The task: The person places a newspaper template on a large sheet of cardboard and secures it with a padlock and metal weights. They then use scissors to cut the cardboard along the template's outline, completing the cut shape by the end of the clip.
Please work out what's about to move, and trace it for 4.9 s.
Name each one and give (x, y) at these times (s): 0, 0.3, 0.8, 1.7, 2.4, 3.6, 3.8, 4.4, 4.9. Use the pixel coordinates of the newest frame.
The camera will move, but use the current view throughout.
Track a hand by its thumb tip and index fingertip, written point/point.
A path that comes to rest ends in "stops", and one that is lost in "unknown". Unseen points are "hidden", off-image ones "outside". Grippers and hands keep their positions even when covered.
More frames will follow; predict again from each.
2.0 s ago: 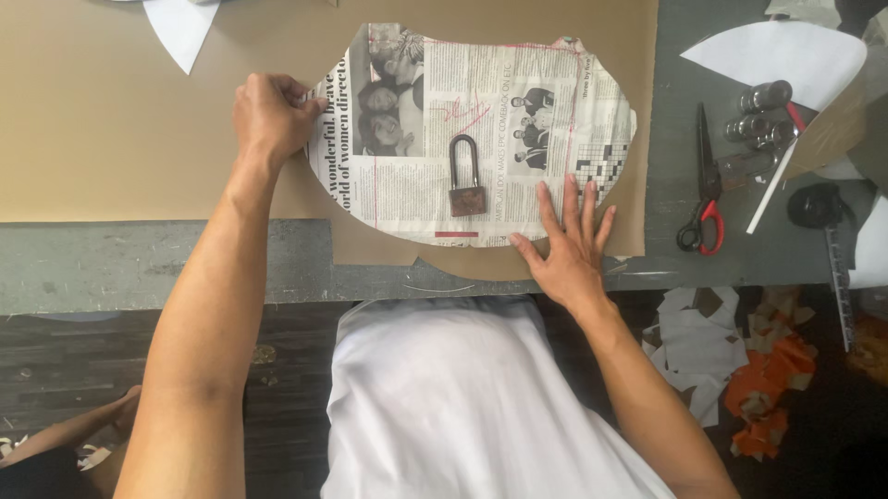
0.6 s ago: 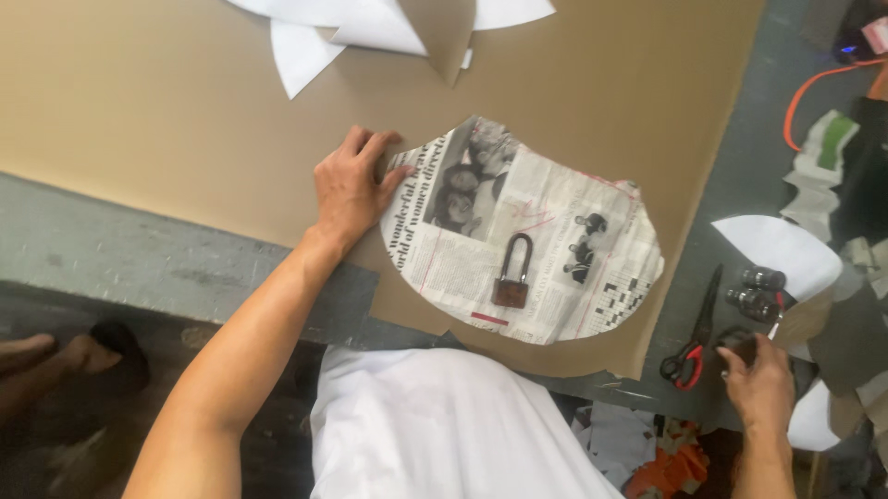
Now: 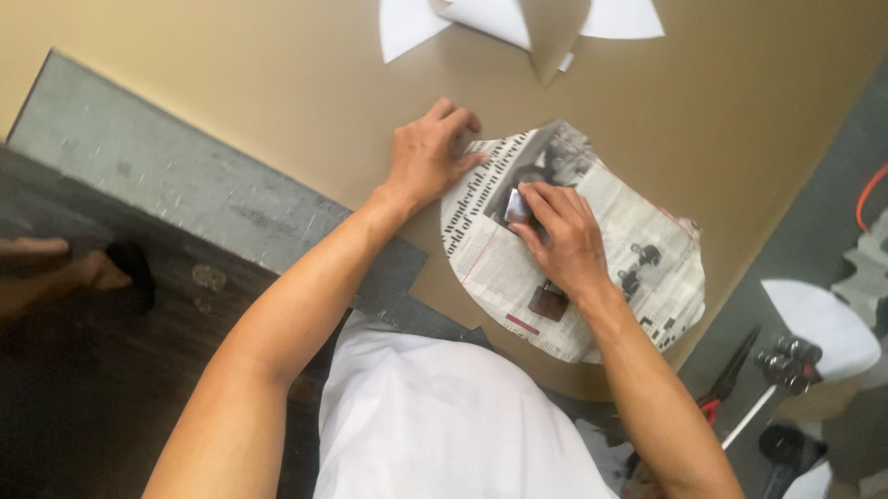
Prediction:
silver padlock: (522, 205) (488, 185) (488, 180) (490, 174) (491, 166) (494, 166) (492, 164) (506, 171) (499, 155)
newspaper template: (580, 243) (584, 252) (586, 250) (587, 247) (587, 242) (584, 245) (585, 246) (596, 250) (627, 254)
left hand: (488, 159)/(475, 130) (476, 150)/(477, 130) (463, 160)/(477, 144) (470, 179)/(461, 175) (459, 168)/(460, 157) (467, 165)/(475, 140) (466, 162)/(475, 139) (480, 193)/(491, 173) (560, 309)/(569, 280)
right hand: (514, 227)/(524, 184) (485, 207)/(487, 166) (481, 203)/(483, 159) (485, 199)/(484, 155) (488, 194)/(485, 149) (481, 191)/(485, 149) (479, 190)/(483, 147) (554, 222)/(587, 169) (631, 342)/(667, 310)

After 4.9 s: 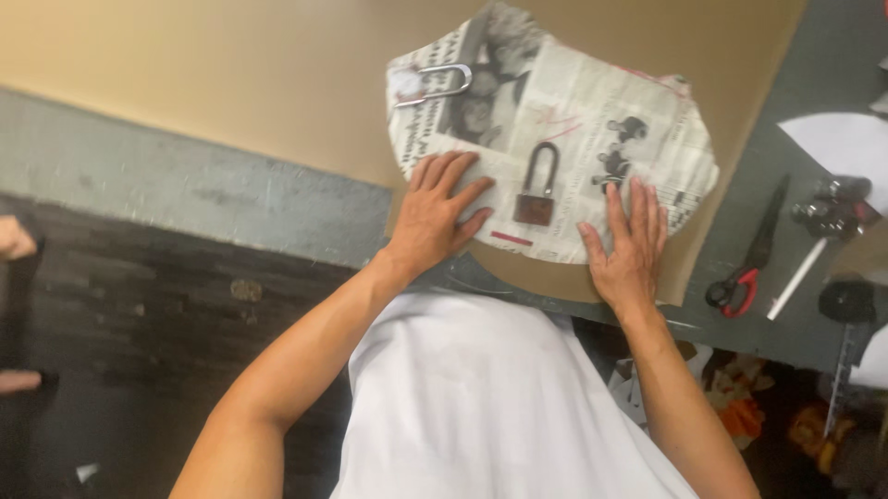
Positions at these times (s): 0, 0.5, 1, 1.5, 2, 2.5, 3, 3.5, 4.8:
newspaper template: (548, 139) (535, 144) (504, 132) (504, 132) (504, 132) (497, 130) (491, 139) (490, 139) (481, 138)
left hand: (488, 216)/(488, 182) (589, 203)/(600, 163) (624, 201)/(678, 166) (518, 161)/(537, 124) (325, 55)/(329, 27) (352, 30)/(340, 33) (364, 51)/(354, 43) (358, 49)/(355, 46) (400, 173)/(407, 124)
right hand: (580, 231)/(611, 188) (596, 240)/(639, 196) (610, 234)/(637, 200) (599, 223)/(614, 197) (460, 197)/(469, 145) (434, 213)/(470, 146) (425, 223)/(462, 156) (423, 226)/(459, 161) (572, 197)/(610, 164)

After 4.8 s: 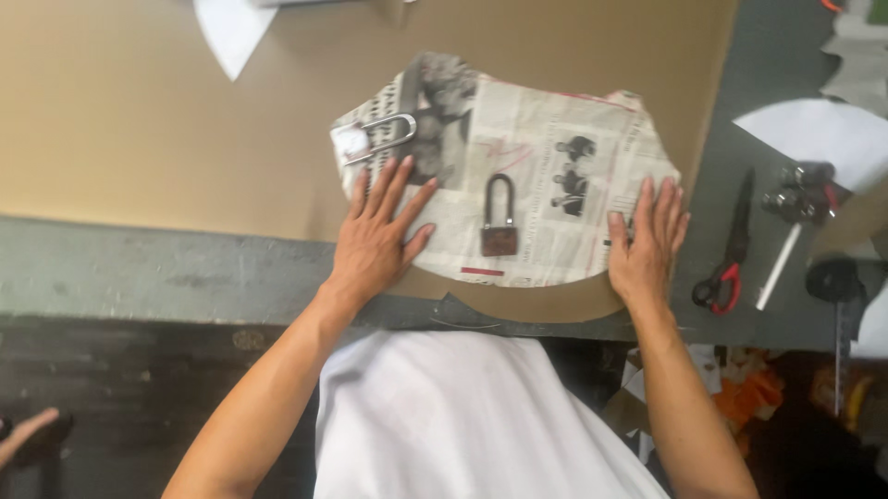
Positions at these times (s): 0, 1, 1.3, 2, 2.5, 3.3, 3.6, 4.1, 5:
rusty brown padlock: (499, 222) (510, 199) (501, 203) stops
dark metal socket: (808, 176) (808, 176) (808, 176) (808, 176) (808, 176) (808, 176) (808, 176) (797, 157) (672, 172)
newspaper template: (506, 176) (548, 142) (548, 142) (524, 137) (524, 129) (515, 132) (517, 162) stops
left hand: (431, 227)/(432, 179) (612, 216)/(626, 171) (645, 207)/(668, 163) (648, 190)/(655, 144) (649, 187)/(659, 143) (653, 190)/(679, 145) (644, 190)/(685, 149) (642, 200)/(681, 162) (651, 204)/(692, 137)
right hand: (609, 219)/(645, 180) (647, 213)/(698, 168) (649, 209)/(694, 164) (673, 149)/(687, 142) (673, 150)/(685, 151) (694, 155)/(709, 158) (764, 191)/(771, 190) (775, 182)/(835, 142) (686, 188)/(706, 155)

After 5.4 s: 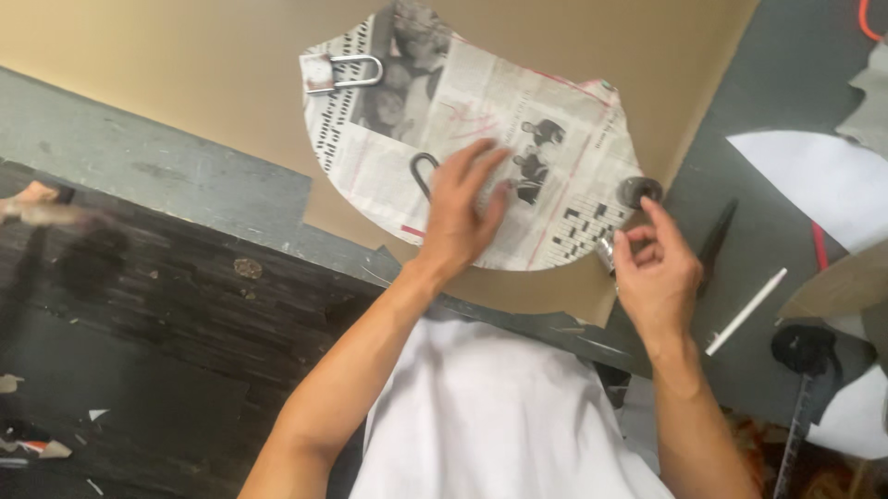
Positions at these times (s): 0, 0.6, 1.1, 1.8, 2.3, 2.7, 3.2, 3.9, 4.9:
chrome metal socket: hidden hidden hidden (458, 137) (434, 114) (423, 119) (415, 116) (394, 51) (412, 26)
chrome metal socket: hidden hidden hidden (456, 188) hidden hidden hidden hidden (532, 164)
left hand: (501, 190)/(503, 154) (266, 104)/(225, 35) (264, 111)/(245, 50) (352, 56)/outside (376, 17)/outside (388, 35)/outside (376, 27)/outside (381, 2)/outside (567, 98)/(608, 83)
right hand: (615, 239)/(639, 201) (466, 172)/(474, 144) (277, 115)/(266, 52) (453, 74)/(434, 99) (409, 121)/(426, 90) (400, 129)/(414, 98) (398, 130)/(400, 87) (381, 75)/(394, 23) (505, 197)/(540, 155)

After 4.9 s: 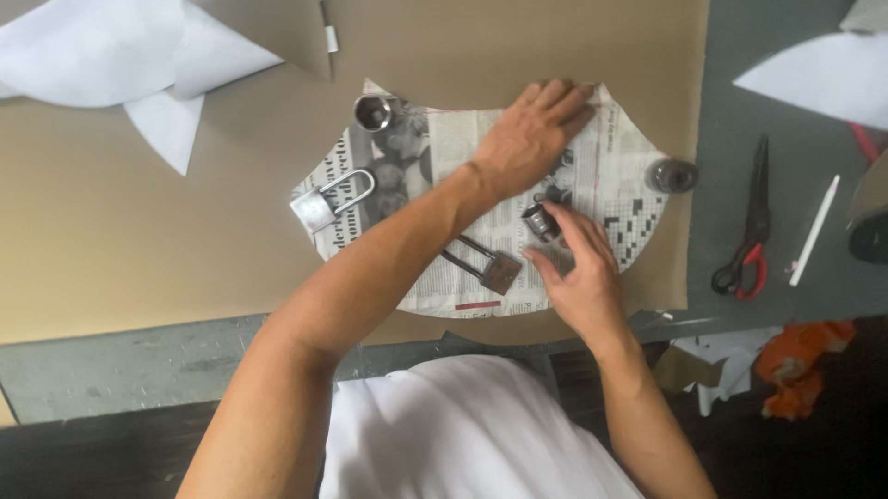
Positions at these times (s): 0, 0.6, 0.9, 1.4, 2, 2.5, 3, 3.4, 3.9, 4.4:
dark metal socket: (670, 176) (670, 176) (670, 176) (670, 176) (670, 176) (670, 176) (670, 176) (670, 176) (670, 176) (610, 228)
chrome metal socket: (541, 222) (602, 201) (607, 184) (628, 130) (626, 118) (606, 147) stops
left hand: (553, 131)/(589, 102) (567, 144)/(599, 102) (568, 136)/(599, 94) (575, 120)/(609, 85) (571, 117)/(607, 74) (458, 291)/(433, 243) (442, 293)/(419, 250) (577, 263)/(574, 209) (602, 284)/(602, 208) (591, 291)/(604, 206)
right hand: (527, 255)/(546, 205) (579, 220)/(600, 178) (581, 201)/(604, 164) (597, 147)/(625, 103) (588, 155)/(641, 100) (563, 290)/(603, 236) (576, 295)/(635, 238) (606, 286)/(630, 247) (667, 231)/(682, 196) (626, 248)/(630, 208)

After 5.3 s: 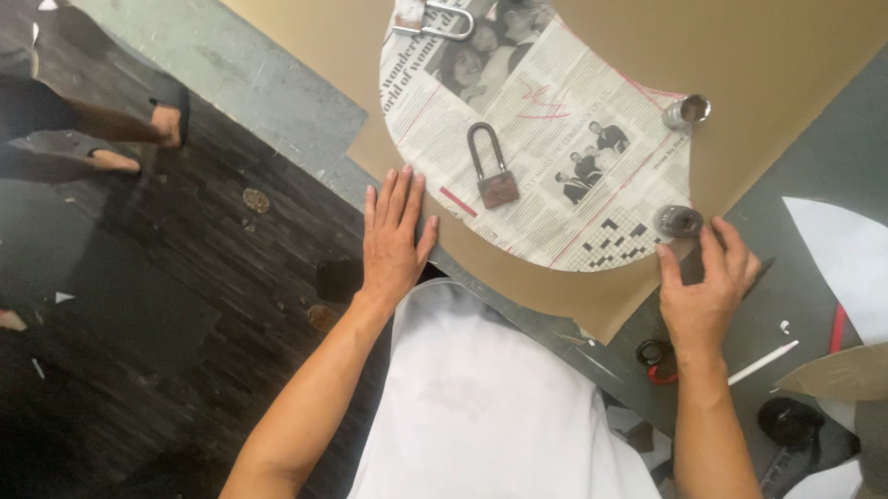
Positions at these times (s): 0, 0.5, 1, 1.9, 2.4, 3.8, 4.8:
red and black scissors: (672, 348) (677, 329) (671, 329) (698, 307) (727, 328) (466, 218) (431, 197)
left hand: (433, 220)/(417, 175) (381, 238)/(353, 200) (380, 137)/(355, 95) (336, 4)/outside (347, 39)/outside (365, 132)/(336, 103) (360, 132)/(333, 102)
right hand: (658, 252)/(697, 233) (656, 354)/(688, 337) (653, 372)/(690, 351) (663, 335)/(716, 319) (705, 346)/(769, 337) (469, 274)/(479, 256) (426, 253)/(444, 238)

